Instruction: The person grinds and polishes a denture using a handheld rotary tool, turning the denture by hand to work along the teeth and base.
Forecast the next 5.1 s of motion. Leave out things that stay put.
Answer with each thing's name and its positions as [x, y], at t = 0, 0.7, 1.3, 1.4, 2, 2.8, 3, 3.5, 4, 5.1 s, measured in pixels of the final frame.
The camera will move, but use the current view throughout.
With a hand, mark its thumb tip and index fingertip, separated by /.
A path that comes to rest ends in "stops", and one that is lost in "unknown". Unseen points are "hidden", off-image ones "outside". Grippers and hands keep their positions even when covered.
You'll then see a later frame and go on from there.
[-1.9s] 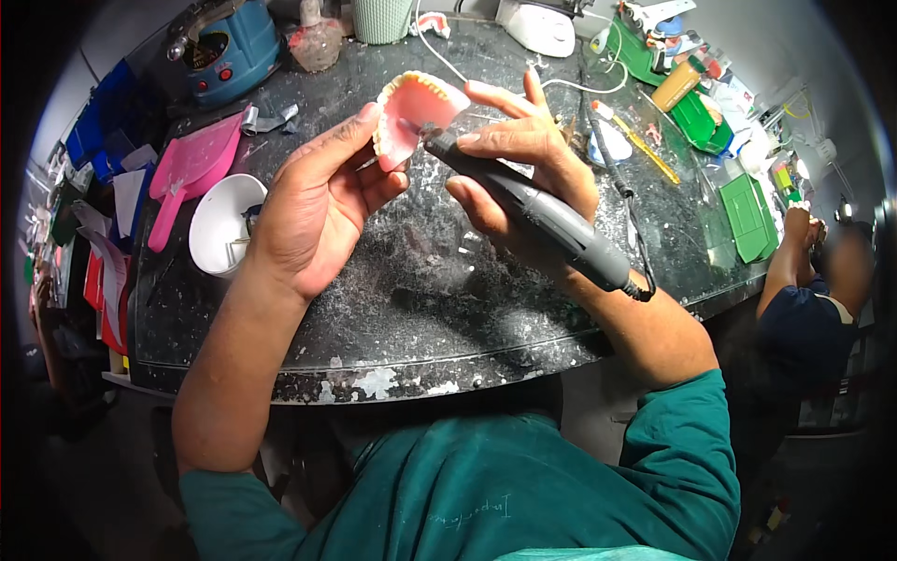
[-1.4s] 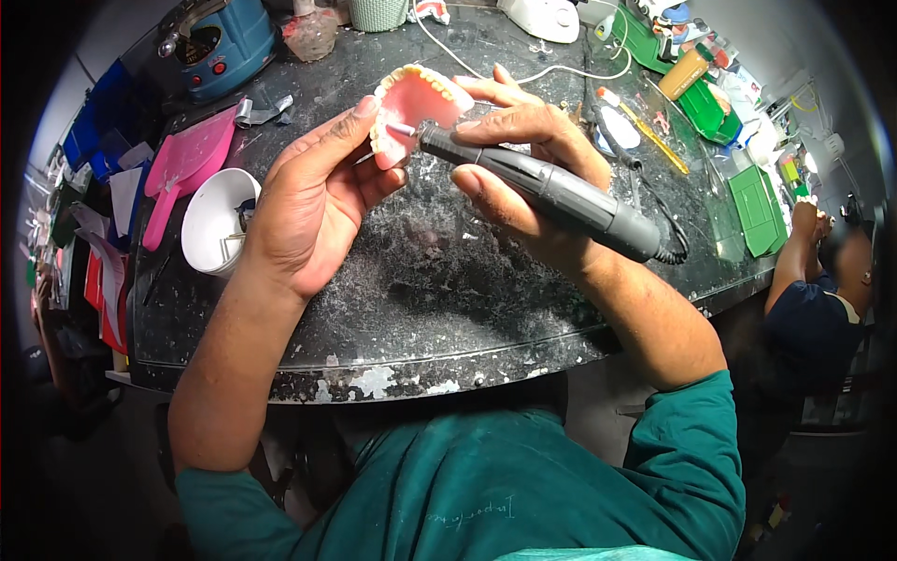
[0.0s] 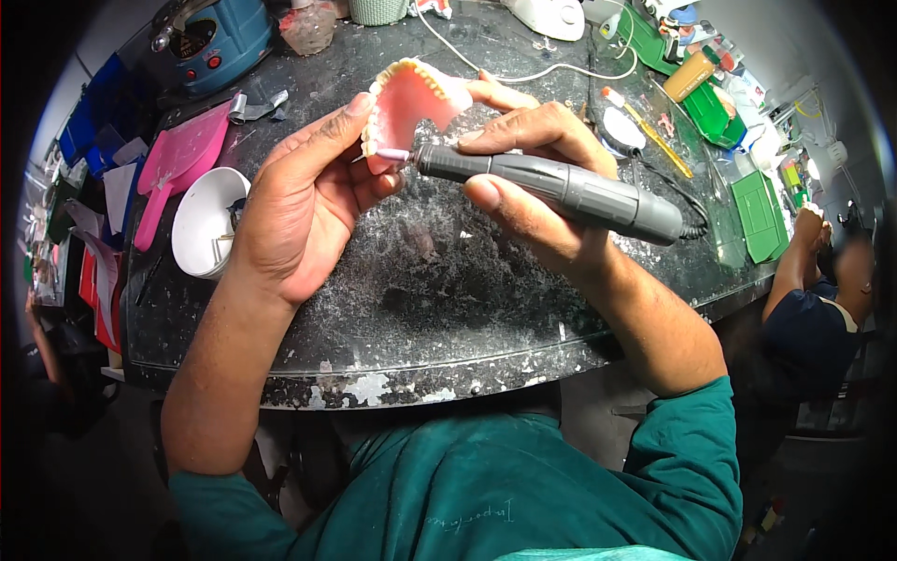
pink upper denture with teeth: [409, 104] [382, 121] hidden hidden hidden [399, 149] [399, 149] [399, 149] [399, 149] hidden
gray corded rotary tool with pink bit: [548, 189] [597, 151] [513, 132] [506, 128] [463, 150] [454, 146] [456, 144] [453, 146] [495, 161] [593, 312]
left hand: [344, 105]/[385, 98] [352, 117]/[372, 119] [535, 144]/[534, 163] [540, 145]/[538, 163] [513, 223]/[469, 242] [503, 172]/[485, 188] [501, 173]/[485, 190] [503, 174]/[490, 188] [534, 207]/[526, 145] [548, 214]/[586, 114]
right hand: [467, 192]/[476, 136] [525, 132]/[523, 98] [485, 93]/[482, 31] [496, 103]/[487, 21] [516, 189]/[383, 152] outside/[462, 2] outside [474, 9]/[463, 33] [517, 193]/[468, 151] [642, 283]/[565, 311]

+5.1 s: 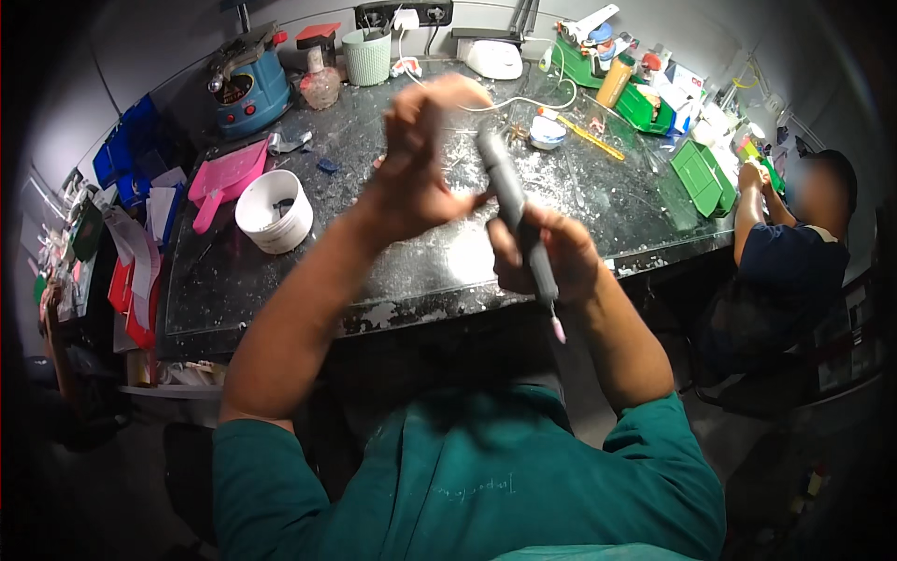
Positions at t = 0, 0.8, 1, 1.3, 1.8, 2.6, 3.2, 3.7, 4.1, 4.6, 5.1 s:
pink upper denture with teeth: hidden [389, 128] [397, 125] [410, 125] [387, 132] [398, 128] [418, 154] [406, 158] [398, 140] [402, 147] [404, 152]
gray corded rotary tool with pink bit: [516, 213] [467, 173] [468, 167] [465, 159] [547, 53] [542, 86] [489, 149] [490, 153] [489, 168] [484, 172] [482, 170]
left hand: [485, 179]/[481, 107] [377, 135]/[379, 126] [378, 127]/[381, 114] [368, 136]/[385, 122] [361, 139]/[379, 135] [373, 134]/[390, 142] [431, 178]/[414, 128] [426, 193]/[393, 133] [412, 159]/[391, 108] [431, 199]/[387, 100] [440, 211]/[389, 106]
right hand: [540, 188]/[498, 217] [422, 165]/[426, 125] [432, 175]/[431, 129] [429, 176]/[434, 127] [523, 41]/[523, 41] [486, 67]/[490, 55] [434, 138]/[443, 117] [434, 131]/[443, 103] [436, 178]/[450, 127] [438, 188]/[447, 136] [436, 190]/[447, 135]

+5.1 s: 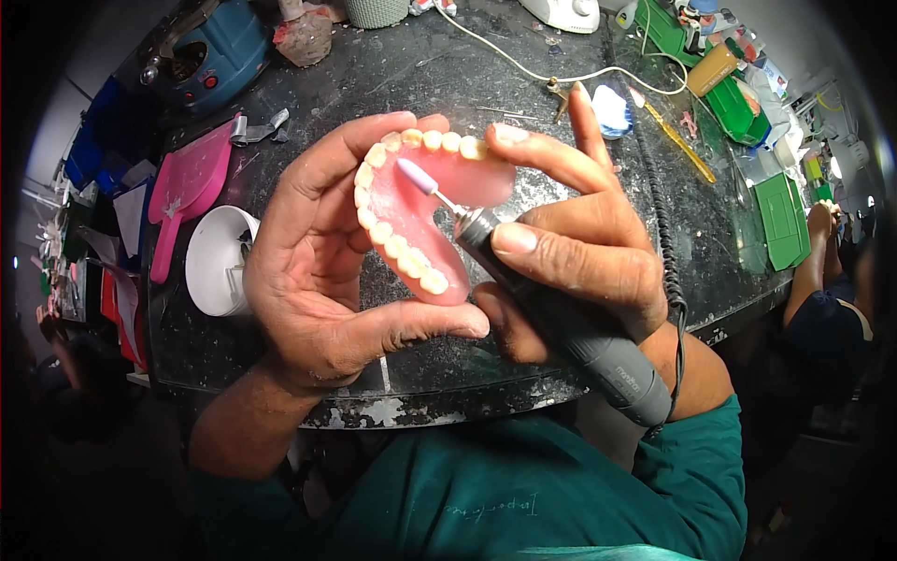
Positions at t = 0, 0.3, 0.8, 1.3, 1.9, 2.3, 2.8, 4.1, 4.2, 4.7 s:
pink upper denture with teeth: [421, 195] [422, 198] [425, 202] [418, 199] [413, 200] [410, 198] [409, 202] [400, 197] stops
gray corded rotary tool with pink bit: [563, 311] [565, 310] [568, 311] [567, 318] [574, 322] [575, 323] [578, 328] stops
left hand: [473, 371]/[388, 110] [475, 370]/[388, 111] [471, 371]/[388, 116] [470, 380]/[381, 110] [473, 382]/[378, 114] [474, 375]/[373, 112] [477, 370]/[365, 116] unknown
right hand: [471, 298]/[509, 243] [473, 296]/[512, 241] [473, 305]/[507, 238] [471, 310]/[517, 251] [481, 310]/[525, 252] [484, 311]/[527, 254] [479, 326]/[518, 262] [499, 361]/[529, 256] [500, 358]/[532, 252] [496, 292]/[528, 251]

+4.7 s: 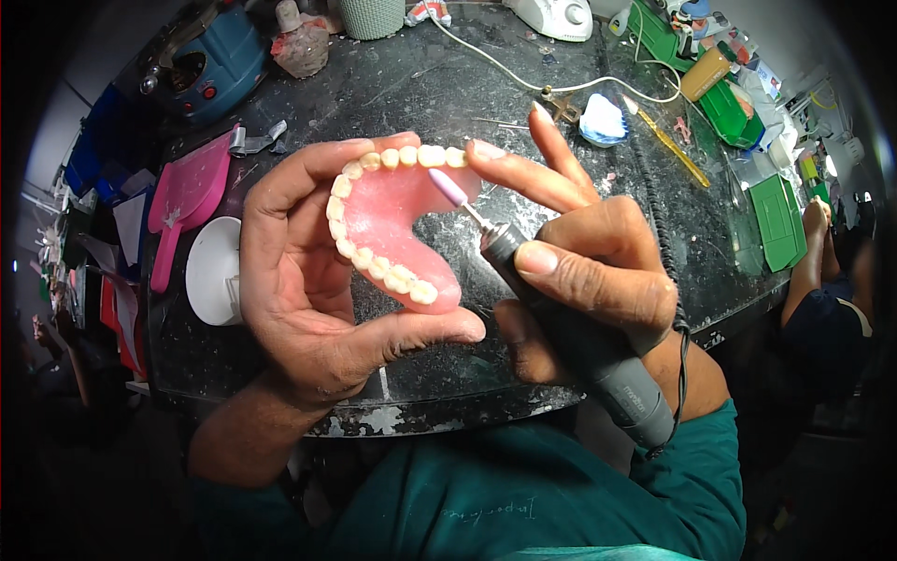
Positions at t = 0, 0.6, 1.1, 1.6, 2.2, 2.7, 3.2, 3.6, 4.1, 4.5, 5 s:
pink upper denture with teeth: [397, 209] [390, 205] [383, 204] [375, 199] [371, 193] [377, 194] [388, 204] [396, 211] [407, 217] [421, 222] [425, 225]
gray corded rotary tool with pink bit: [577, 332] [580, 326] [572, 327] [551, 329] [528, 336] [538, 334] [535, 327] [544, 324] [559, 322] stops
left hand: [472, 373]/[352, 134] [466, 379]/[349, 131] [459, 349]/[342, 129] [450, 337]/[342, 133] [408, 309]/[348, 138] [414, 302]/[350, 138] [464, 327]/[363, 136] [469, 337]/[367, 123] [467, 368]/[379, 122] [476, 375]/[391, 128] [481, 365]/[396, 122]
right hand: [491, 299]/[520, 259] [507, 277]/[521, 255] [504, 281]/[515, 261] [475, 280]/[489, 270] [473, 282]/[460, 284] [475, 283]/[460, 280] [459, 291]/[473, 256] [465, 287]/[481, 258] [472, 282]/[492, 254] stops

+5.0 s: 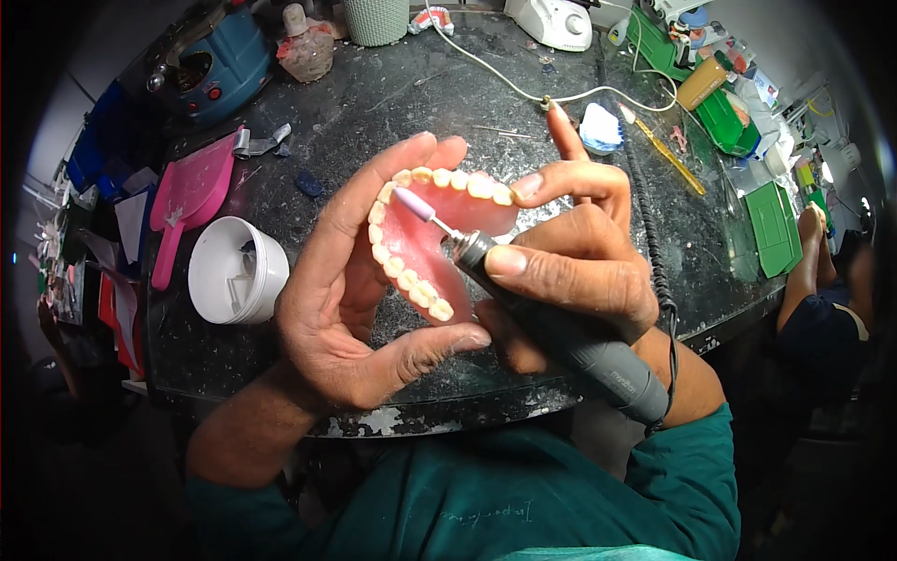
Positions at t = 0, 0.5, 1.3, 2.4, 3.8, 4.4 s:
right hand: [478, 289]/[496, 261] [480, 288]/[500, 254] [477, 299]/[513, 260] [475, 303]/[503, 260] [463, 310]/[495, 255] [464, 313]/[493, 259]

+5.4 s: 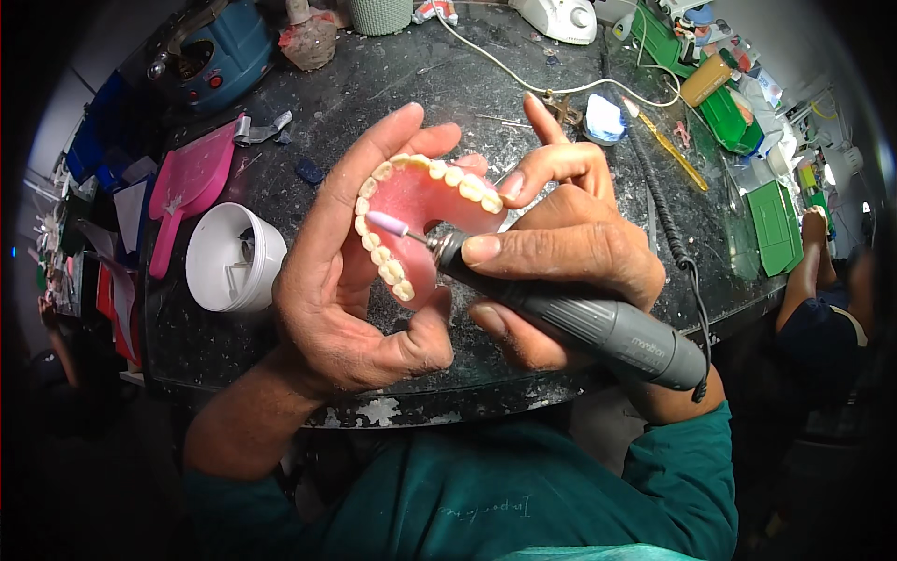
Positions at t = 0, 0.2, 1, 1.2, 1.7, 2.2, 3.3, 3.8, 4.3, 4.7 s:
pink upper denture with teeth: [419, 212] [432, 209] [427, 221] [428, 223] [427, 220] [431, 222] [417, 202] [455, 175] [467, 155] [456, 159]
gray corded rotary tool with pink bit: [566, 309] [575, 304] [569, 306] [570, 306] [568, 307] [578, 303] [567, 256] [603, 249] [636, 249] [595, 335]
left hand: [481, 384]/[399, 109] [476, 298]/[403, 110] [422, 238]/[428, 137] [421, 242]/[432, 140] [423, 245]/[434, 142] [429, 242]/[437, 143] [388, 218]/[425, 133] [424, 254]/[427, 111] [418, 248]/[419, 116] [394, 253]/[412, 112]
right hand: [466, 307]/[476, 250] [480, 307]/[493, 241] [485, 336]/[480, 254] [487, 337]/[480, 254] [489, 336]/[482, 254] [494, 326]/[500, 249] [454, 274]/[475, 201] [494, 220]/[556, 163] [509, 210]/[605, 150] [519, 361]/[536, 275]

